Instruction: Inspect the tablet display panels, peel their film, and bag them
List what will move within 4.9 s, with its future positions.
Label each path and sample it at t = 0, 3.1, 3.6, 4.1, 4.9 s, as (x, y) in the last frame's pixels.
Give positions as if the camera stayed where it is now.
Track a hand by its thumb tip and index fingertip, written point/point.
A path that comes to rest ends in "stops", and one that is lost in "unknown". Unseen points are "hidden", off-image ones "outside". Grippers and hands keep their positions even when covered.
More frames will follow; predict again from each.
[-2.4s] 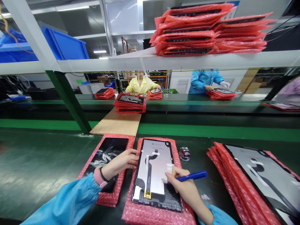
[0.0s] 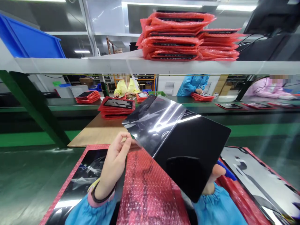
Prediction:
blue pen: hidden (212, 190) (198, 190) (182, 182) (205, 195)
tablet display panel: (180, 145) (133, 162) (135, 168) (139, 171) (139, 179)
left hand: (132, 137)/(132, 142) (95, 137)/(94, 142) (101, 143)/(108, 151) (104, 151)/(112, 158) (107, 181)/(113, 178)

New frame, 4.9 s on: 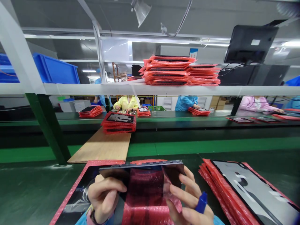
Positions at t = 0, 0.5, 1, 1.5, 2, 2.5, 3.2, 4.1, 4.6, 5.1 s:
blue pen: (202, 204) (238, 209) (207, 176) (206, 172) (195, 163) (199, 164) (197, 161) (201, 162) (201, 162) (196, 162)
tablet display panel: (143, 191) (161, 198) (168, 189) (167, 185) (165, 188) (163, 193) (165, 191) (170, 189) (169, 189) (167, 189)
left hand: (115, 191)/(119, 190) (134, 197)/(140, 192) (152, 206)/(121, 170) (152, 200)/(146, 167) (140, 175)/(140, 147) (134, 160)/(137, 145) (135, 162)/(138, 147) (161, 213)/(139, 146) outside/(145, 152) (157, 201)/(151, 152)
right hand: (173, 200)/(176, 214) (192, 184)/(205, 203) (189, 163)/(199, 162) (187, 160)/(196, 157) (178, 154)/(184, 149) (183, 153)/(191, 152) (179, 155)/(184, 147) (180, 155)/(187, 147) (181, 156)/(186, 147) (177, 157)/(182, 149)

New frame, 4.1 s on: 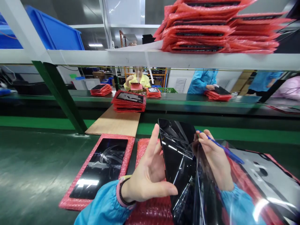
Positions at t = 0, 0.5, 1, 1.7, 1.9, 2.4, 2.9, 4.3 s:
blue pen: (223, 149) (223, 149) (216, 148) (215, 149) (219, 150) (230, 153) (228, 152) (175, 92)
tablet display panel: (185, 170) (184, 170) (181, 170) (181, 171) (184, 171) (189, 172) (189, 172) (133, 144)
left hand: (181, 196)/(154, 124) outside/(162, 132) (175, 182)/(169, 133) outside/(175, 134) outside/(175, 137) (164, 181)/(173, 138) (168, 195)/(167, 133) (111, 134)/(103, 115)
right hand: (197, 139)/(205, 131) (198, 140)/(205, 132) (193, 140)/(199, 132) (188, 140)/(195, 133) (192, 139)/(199, 133) (203, 140)/(211, 133) (201, 139)/(210, 131) (160, 86)/(168, 85)

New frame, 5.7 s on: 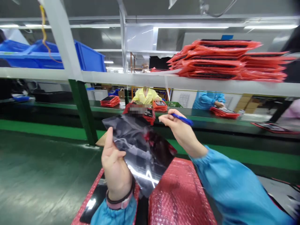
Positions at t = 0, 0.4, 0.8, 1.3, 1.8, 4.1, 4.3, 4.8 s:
blue pen: (182, 119) (172, 174) (170, 177) (165, 171) (236, 201) hidden hidden hidden
tablet display panel: (141, 150) (138, 155) (134, 153) (138, 154) (186, 204) (251, 20) (241, 26) (225, 37)
red bubble wrap bag: (178, 194) (178, 194) (178, 194) (178, 194) hidden (250, 23) (240, 30) (224, 42)
small white sticker: (160, 119) (138, 167) (137, 171) (137, 172) hidden hidden hidden hidden
left hand: (125, 148)/(111, 127) (125, 162)/(115, 133) (113, 166)/(115, 134) (123, 164)/(119, 134) (163, 177)/(159, 156) (237, 16)/(237, 19) unknown
right hand: (160, 118)/(167, 115) (137, 166)/(149, 161) (137, 169)/(149, 164) (144, 158)/(155, 152) (211, 181)/(215, 178) unknown

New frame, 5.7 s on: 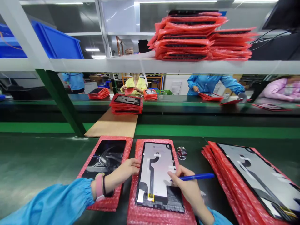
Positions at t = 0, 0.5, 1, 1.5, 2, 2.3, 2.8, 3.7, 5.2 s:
blue pen: (195, 178) (187, 181) (207, 179) (234, 173) (199, 165) (186, 163) (223, 167) hidden (213, 143)
tablet display panel: (159, 175) (159, 175) (162, 171) (160, 145) (147, 137) (145, 136) (146, 136) (144, 136) (152, 139)
left hand: (141, 172)/(142, 165) (142, 168)/(141, 163) (157, 160)/(154, 152) (147, 133)/(143, 120) (136, 129)/(125, 117) (139, 130)/(130, 121) (134, 128)/(127, 117) (132, 127)/(125, 115) (140, 127)/(136, 117)
right hand: (169, 171)/(178, 182) (167, 178)/(177, 187) (185, 161)/(181, 171) (192, 153)/(182, 147) (180, 153)/(180, 152) (175, 150)/(170, 147) (196, 153)/(202, 156) unknown

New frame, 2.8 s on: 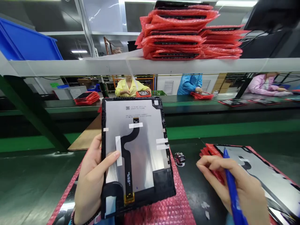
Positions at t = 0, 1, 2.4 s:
blue pen: (232, 187) hidden (218, 158)
tablet display panel: (137, 153) (135, 153) (145, 155)
left hand: (121, 146)/(113, 129) (118, 145)/(110, 127) (129, 142)/(124, 129)

